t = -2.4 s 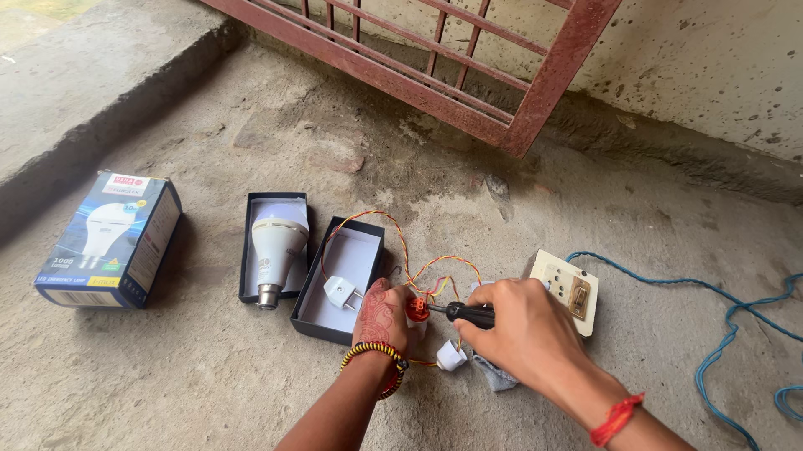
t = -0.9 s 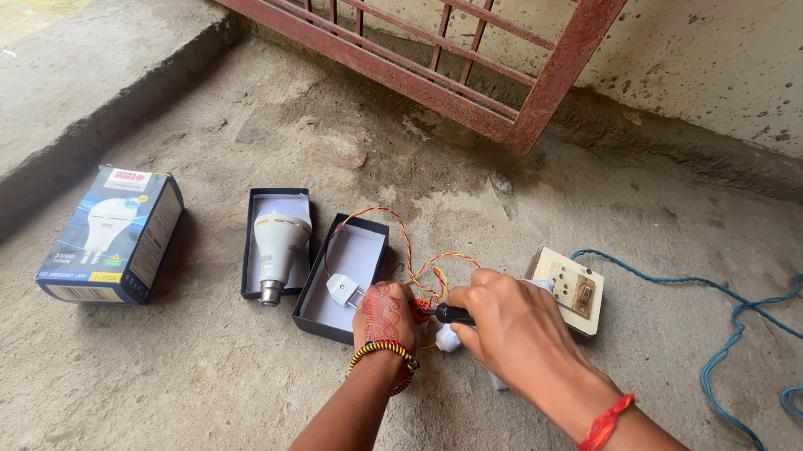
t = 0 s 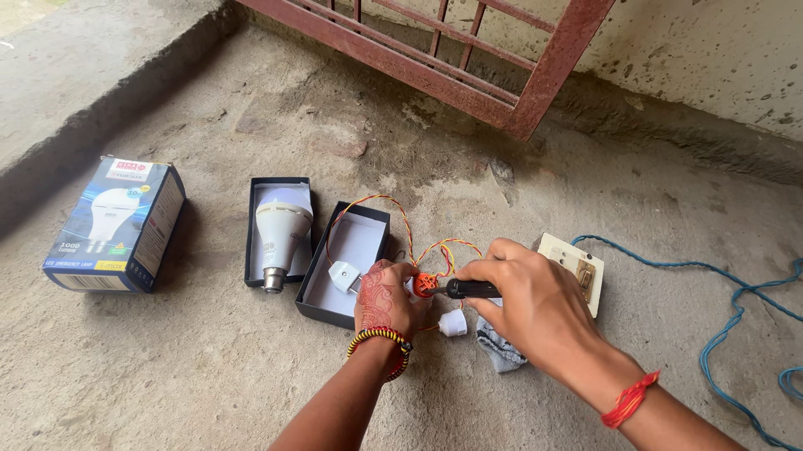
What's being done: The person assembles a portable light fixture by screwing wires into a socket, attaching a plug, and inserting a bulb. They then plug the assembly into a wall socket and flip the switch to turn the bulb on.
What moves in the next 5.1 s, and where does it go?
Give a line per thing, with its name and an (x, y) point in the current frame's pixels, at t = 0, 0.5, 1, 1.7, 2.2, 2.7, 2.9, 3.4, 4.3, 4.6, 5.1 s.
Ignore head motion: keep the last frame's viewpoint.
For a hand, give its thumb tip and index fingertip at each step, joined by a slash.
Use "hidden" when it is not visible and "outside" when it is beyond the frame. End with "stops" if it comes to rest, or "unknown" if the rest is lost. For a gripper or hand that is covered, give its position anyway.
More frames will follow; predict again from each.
black-handled screwdriver: (468, 289) (453, 292) (456, 297) (452, 306) (478, 280) (464, 289) stops
left hand: (428, 302)/(415, 275) (423, 303)/(412, 278) (420, 305)/(411, 283) (419, 301)/(411, 285) (422, 317)/(411, 290) (424, 304)/(414, 286) (425, 311)/(412, 289) (429, 321)/(412, 293) (417, 307)/(404, 293) (409, 301)/(404, 292) (416, 299)/(407, 288)
right hand: (471, 308)/(463, 273) (475, 306)/(447, 277) (458, 316)/(449, 280) (461, 321)/(445, 290) (478, 298)/(470, 262) (461, 307)/(456, 272) (465, 304)/(458, 272) (459, 311)/(454, 276) (454, 305)/(461, 282) (459, 313)/(455, 281) (458, 304)/(465, 277)

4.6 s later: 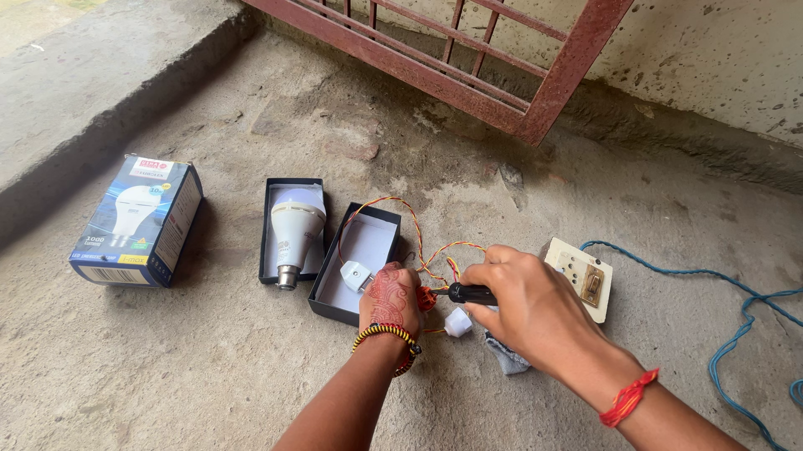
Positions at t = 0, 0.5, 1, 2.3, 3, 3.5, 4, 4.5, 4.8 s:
right hand: (469, 310)/(465, 279) (467, 302)/(475, 275) (470, 306)/(471, 278) (475, 307)/(469, 277) (474, 313)/(468, 282) (463, 308)/(470, 282) (462, 313)/(473, 293) (469, 316)/(476, 286) (470, 313)/(474, 283)

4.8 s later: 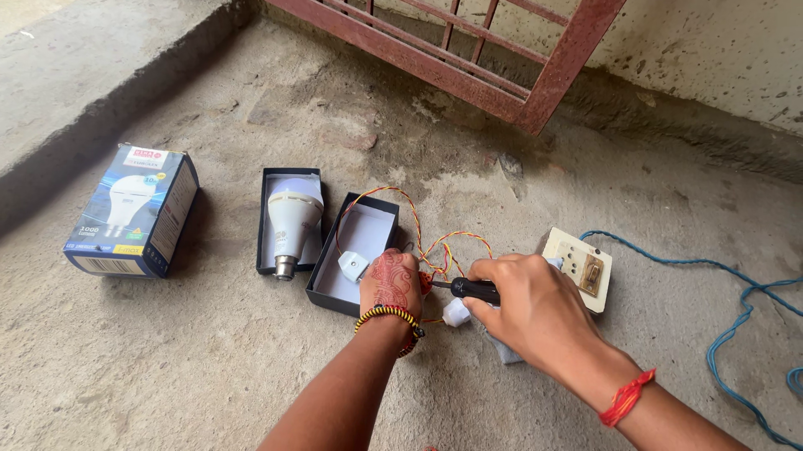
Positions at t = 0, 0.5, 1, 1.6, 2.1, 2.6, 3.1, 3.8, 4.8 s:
black-handled screwdriver: (472, 289) (476, 291) (489, 281) (496, 276) (477, 278) (469, 284) (458, 271) (464, 279) (461, 279)
white and orange bulb socket: (424, 283) (428, 284) (430, 271) (432, 256) (441, 262) (438, 262) (439, 248) (435, 253) (435, 255)
twisted red and yellow wire: (420, 248) (420, 247) (438, 242) (417, 224) stops
left hand: (411, 278)/(409, 277) (418, 279)/(411, 274) (439, 282)/(419, 266) (416, 242)/(436, 260) (428, 247)/(445, 266) (425, 246)/(441, 266) (425, 231)/(436, 256) (420, 240)/(436, 254) (424, 238)/(437, 258)
right hand: (469, 304)/(473, 274) (465, 298)/(482, 285) (486, 284)/(501, 301) (482, 282)/(498, 273) (479, 295)/(479, 267) (461, 293)/(475, 271) (468, 294)/(465, 261) (454, 283)/(471, 286) (460, 290)/(476, 274)

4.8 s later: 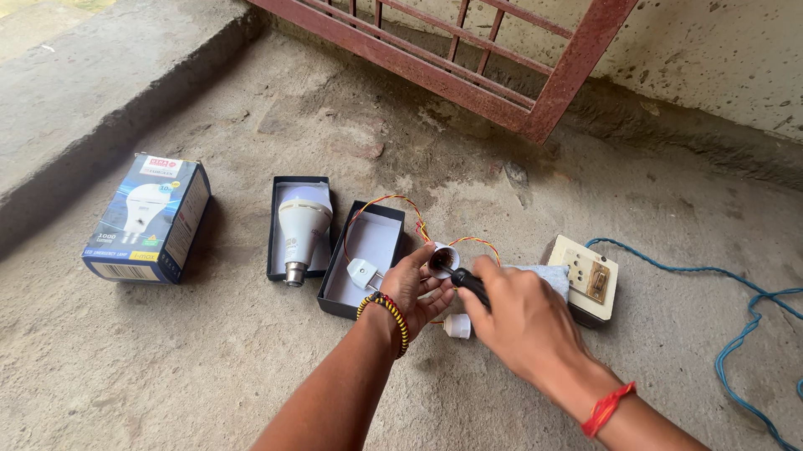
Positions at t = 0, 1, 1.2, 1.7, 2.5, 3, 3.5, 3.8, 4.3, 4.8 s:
black-handled screwdriver: (468, 283) (463, 283) (459, 275) (461, 278) (446, 294) (441, 305) (485, 271) (476, 275) (474, 279) (505, 272)
white and orange bulb socket: (442, 259) (436, 255) (433, 256) (427, 255) (427, 255) (435, 259) (425, 259) (427, 262) (431, 263) (432, 250)
twisted red and yellow wire: (422, 227) (419, 225) (420, 225) (418, 226) (418, 224) (423, 225) (419, 228) (421, 227) (422, 230) (456, 249)
left hand: (431, 243)/(444, 263) (422, 241)/(436, 253) (420, 241)/(431, 256) (415, 240)/(429, 255) (414, 242)/(429, 255) (423, 246)/(440, 262) (410, 243)/(427, 259) (415, 245)/(430, 262) (423, 244)/(436, 260) (435, 252)/(432, 248)
right hand: (467, 294)/(482, 278) (457, 298)/(467, 259) (468, 298)/(483, 276) (462, 294)/(466, 258) (447, 291)/(463, 258) (436, 300)/(445, 290) (482, 284)/(483, 256) (476, 295)/(474, 258) (473, 293)/(475, 275) (517, 282)/(514, 285)

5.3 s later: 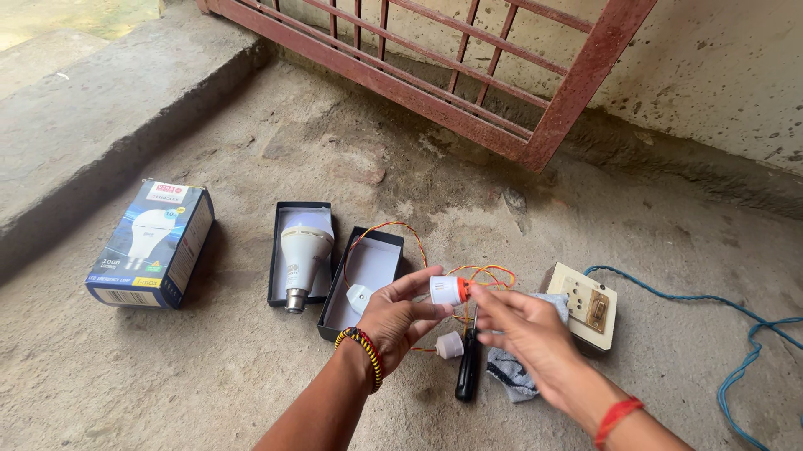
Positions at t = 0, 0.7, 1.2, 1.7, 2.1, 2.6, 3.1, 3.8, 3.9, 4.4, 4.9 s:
white and orange bulb socket: (448, 291) (448, 285) (450, 291) (439, 303) (423, 301) (420, 302) (421, 298) (415, 292) stops
twisted red and yellow wire: (474, 269) (480, 270) (483, 270) (461, 268) (465, 269) (461, 271) (459, 295) (451, 287) (448, 291) (450, 282) (452, 275)
left hand: (442, 311)/(441, 270) (441, 286)/(441, 265) (440, 274)/(445, 285) (428, 286)/(441, 292) (427, 265)/(437, 294) (417, 267)/(429, 291) (414, 262)/(431, 288) (409, 259)/(421, 285) (404, 256)/(416, 281) (409, 260)/(420, 283) (408, 261)/(419, 286)
right hand: (481, 294)/(472, 302) (462, 279)/(452, 281) (479, 281)/(469, 278) (486, 276)/(471, 273) (478, 294)/(470, 286) (465, 290)/(479, 274) (445, 304)/(446, 287) (450, 309)/(457, 275) (461, 308)/(466, 293) (475, 286)/(482, 299) (481, 271)/(485, 260)

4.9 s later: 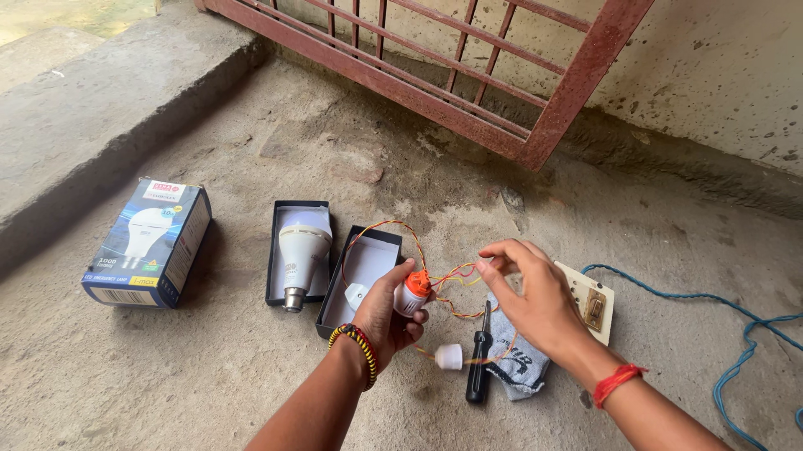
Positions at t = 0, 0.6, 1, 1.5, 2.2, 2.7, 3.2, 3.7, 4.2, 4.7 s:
white and orange bulb socket: (413, 292) (421, 307) (441, 296) (449, 305) (424, 283) (425, 284) (410, 265) (418, 283) (429, 310) (429, 310)
white socket cap: (449, 357) (449, 357) (449, 357) (449, 357) (449, 357) (441, 339) (472, 317) (476, 294) (498, 248) (463, 229)
twisted red and yellow wire: (454, 274) (459, 294) (468, 292) (467, 268) (460, 269) (461, 268) (447, 282) (448, 307) (442, 228) (463, 283)
left hand: (410, 260)/(421, 285) (428, 288)/(439, 287) (434, 294)/(440, 273) (442, 316)/(448, 284) (409, 267)/(413, 288) (411, 268)/(416, 290) (413, 284)/(419, 287) (460, 279)/(454, 293) (419, 226)/(407, 248) (463, 198)/(448, 223)
right hand: (483, 270)/(487, 259) (467, 315)/(472, 283) (456, 324)/(462, 285) (455, 325)/(463, 296) (463, 329)/(478, 310) (459, 363)/(450, 328) (484, 336)/(472, 306) (470, 301)/(471, 273) (498, 234)/(489, 237) (468, 243)/(465, 209)

